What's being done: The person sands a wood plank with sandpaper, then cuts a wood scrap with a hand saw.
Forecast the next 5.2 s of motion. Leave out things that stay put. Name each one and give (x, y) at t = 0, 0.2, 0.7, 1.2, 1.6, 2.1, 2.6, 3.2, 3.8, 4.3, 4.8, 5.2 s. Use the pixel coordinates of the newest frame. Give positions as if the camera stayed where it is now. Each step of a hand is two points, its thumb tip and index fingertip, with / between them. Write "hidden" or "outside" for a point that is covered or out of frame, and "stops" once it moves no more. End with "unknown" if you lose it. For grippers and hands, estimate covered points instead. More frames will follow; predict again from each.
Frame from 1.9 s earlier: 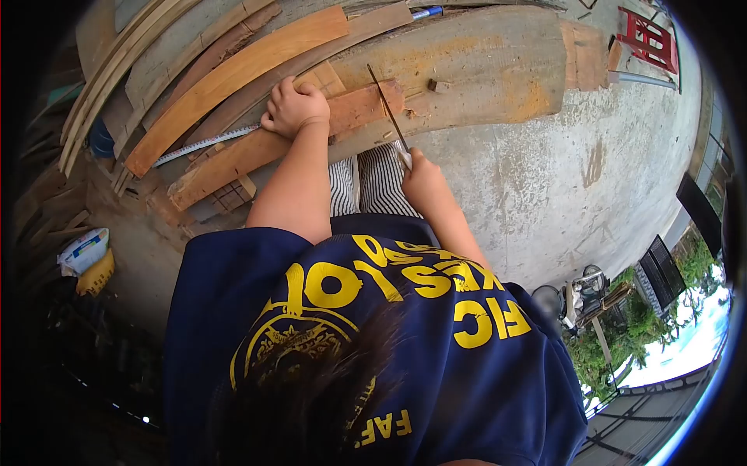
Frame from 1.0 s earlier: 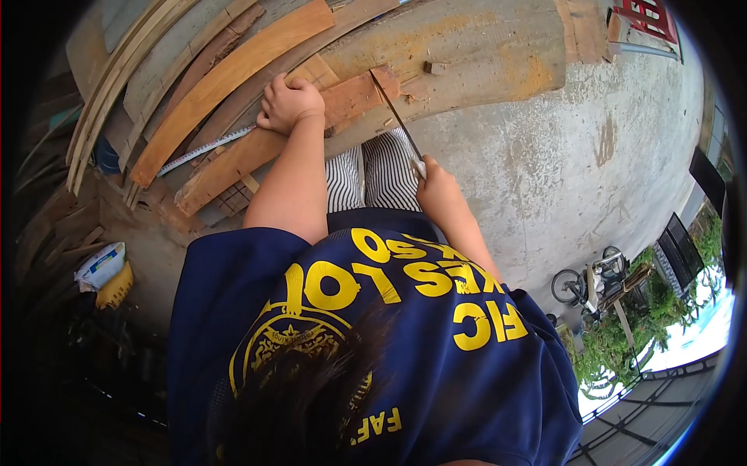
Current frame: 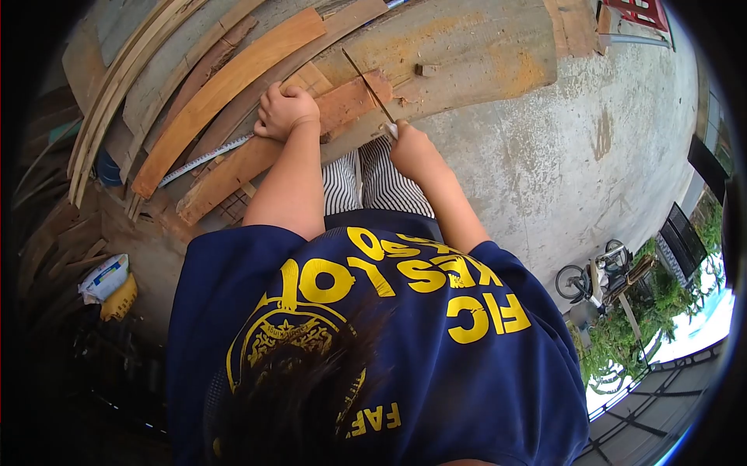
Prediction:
small hand saw with cloth-wrapped handle: (376, 96) (385, 112) (390, 121) (391, 123) (371, 91) (374, 96) (370, 91) (369, 87) (387, 64) (369, 69) (338, 91) (363, 84)
right hand: (401, 141)/(399, 135) (411, 163)/(410, 157) (417, 175)/(417, 166) (414, 174)/(412, 162) (395, 137)/(393, 131) (395, 144)/(397, 137) (391, 136)/(393, 131) (390, 130)/(393, 124) (390, 97)/(401, 66) (368, 100)/(380, 71) (343, 128)/(348, 96) (383, 115)/(379, 86)

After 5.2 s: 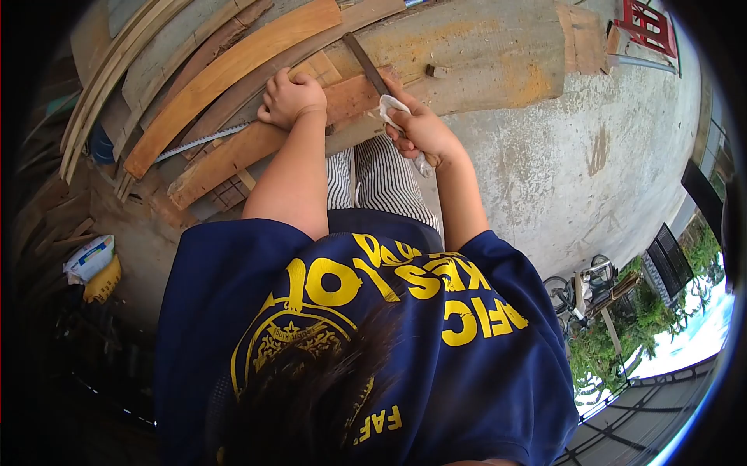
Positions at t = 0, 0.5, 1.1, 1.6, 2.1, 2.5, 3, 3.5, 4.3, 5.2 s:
small hand saw with cloth-wrapped handle: (376, 78) (381, 60) (420, 60) (427, 49) (433, 41) (468, 28) (463, 24) (466, 25) (461, 30) (455, 36)
right hand: (393, 112)/(391, 83) (377, 95)/(391, 64) (424, 100)/(430, 74) (421, 82)/(434, 56) (432, 79)/(443, 48) (456, 52)/(472, 31) (452, 53)/(468, 30) (462, 62)/(472, 34) (450, 55)/(469, 35) (446, 65)/(461, 40)

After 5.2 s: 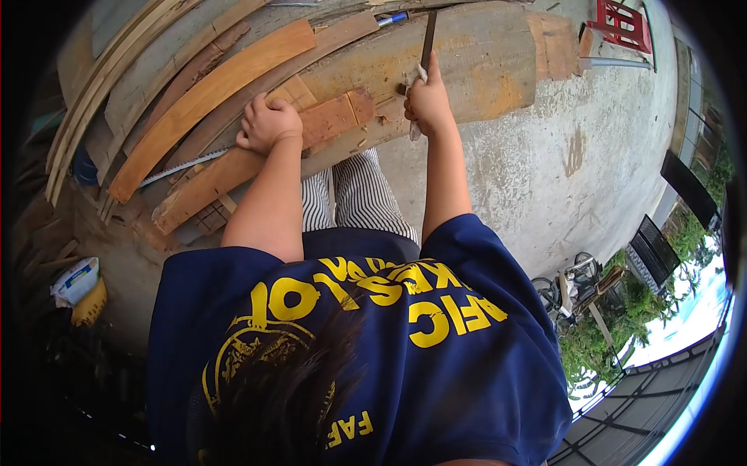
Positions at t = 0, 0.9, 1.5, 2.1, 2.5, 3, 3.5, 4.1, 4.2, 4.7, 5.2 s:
small hand saw with cloth-wrapped handle: (426, 55) (427, 46) (426, 53) (427, 64) (413, 60) (356, 112) (353, 107) (362, 124) (355, 110) stops
right hand: (417, 85)/(432, 58) (414, 74)/(431, 53) (416, 81)/(432, 59) (419, 92)/(430, 69) (408, 91)/(419, 67) (376, 175)/(371, 126) (376, 165)/(368, 120) (383, 182)/(375, 138) (378, 167)/(371, 123) stops

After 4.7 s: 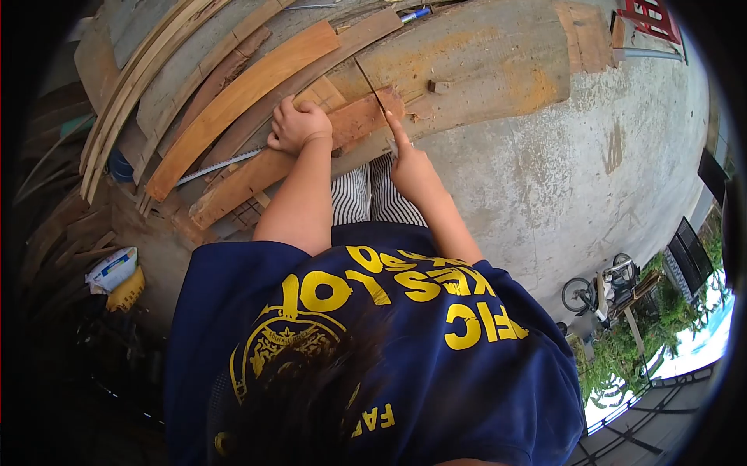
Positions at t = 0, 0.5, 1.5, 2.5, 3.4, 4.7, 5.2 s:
small hand saw with cloth-wrapped handle: (382, 106) (383, 107) (409, 151) (405, 151) (407, 158) (411, 161) (409, 153)
left hand: (299, 105)/(290, 98) (301, 105)/(290, 98) (346, 146)/(344, 105) (347, 110)/(334, 96) (348, 117)/(333, 100) (346, 116)/(349, 90) (343, 117)/(342, 91)
right hand: (406, 164)/(397, 120) (407, 169)/(397, 122) (419, 200)/(415, 158) (424, 210)/(416, 160) (427, 216)/(417, 163) (430, 217)/(418, 165) (426, 207)/(416, 158)

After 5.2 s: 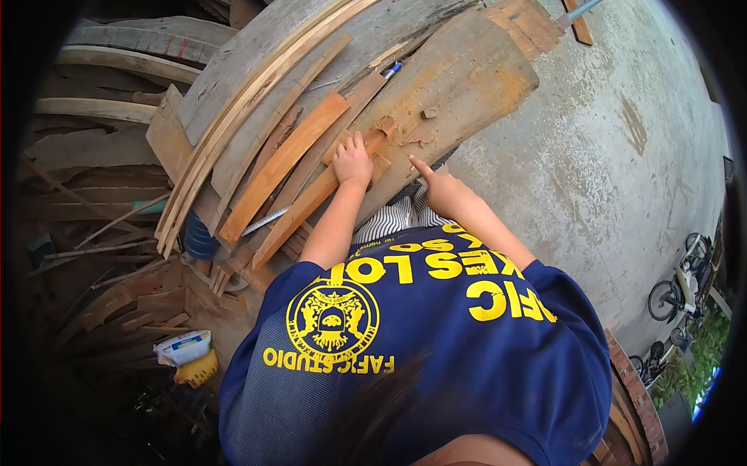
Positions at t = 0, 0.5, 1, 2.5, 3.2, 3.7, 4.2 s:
small hand saw with cloth-wrapped handle: (405, 151) (410, 158) (408, 157) (394, 142) (365, 161) (356, 181) (367, 162)
left hand: (365, 155)/(357, 135) (377, 165)/(349, 135) (369, 164)/(352, 134) unknown
right hand: (434, 190)/(413, 154) (441, 193)/(417, 160) (439, 192)/(417, 160) (421, 171)/(401, 143) (411, 189)/(380, 162) (392, 204)/(368, 181) (397, 186)/(376, 165)

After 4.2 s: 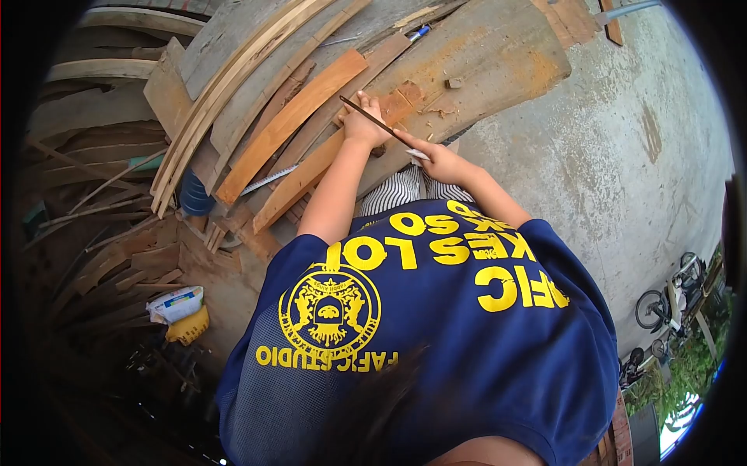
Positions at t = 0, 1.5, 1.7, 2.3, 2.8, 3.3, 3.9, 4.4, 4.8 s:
small hand saw with cloth-wrapped handle: (385, 128) (373, 111) (366, 131) (369, 120) (364, 128) (430, 114) (423, 120) (421, 116) (419, 114)
right hand: (415, 158)/(396, 132) (413, 137)/(386, 114) (414, 152)/(382, 132) (413, 145)/(383, 122) (411, 150)/(379, 129) (462, 155)/(440, 119) (452, 155)/(430, 120) (452, 152)/(428, 117) (449, 147)/(427, 112)

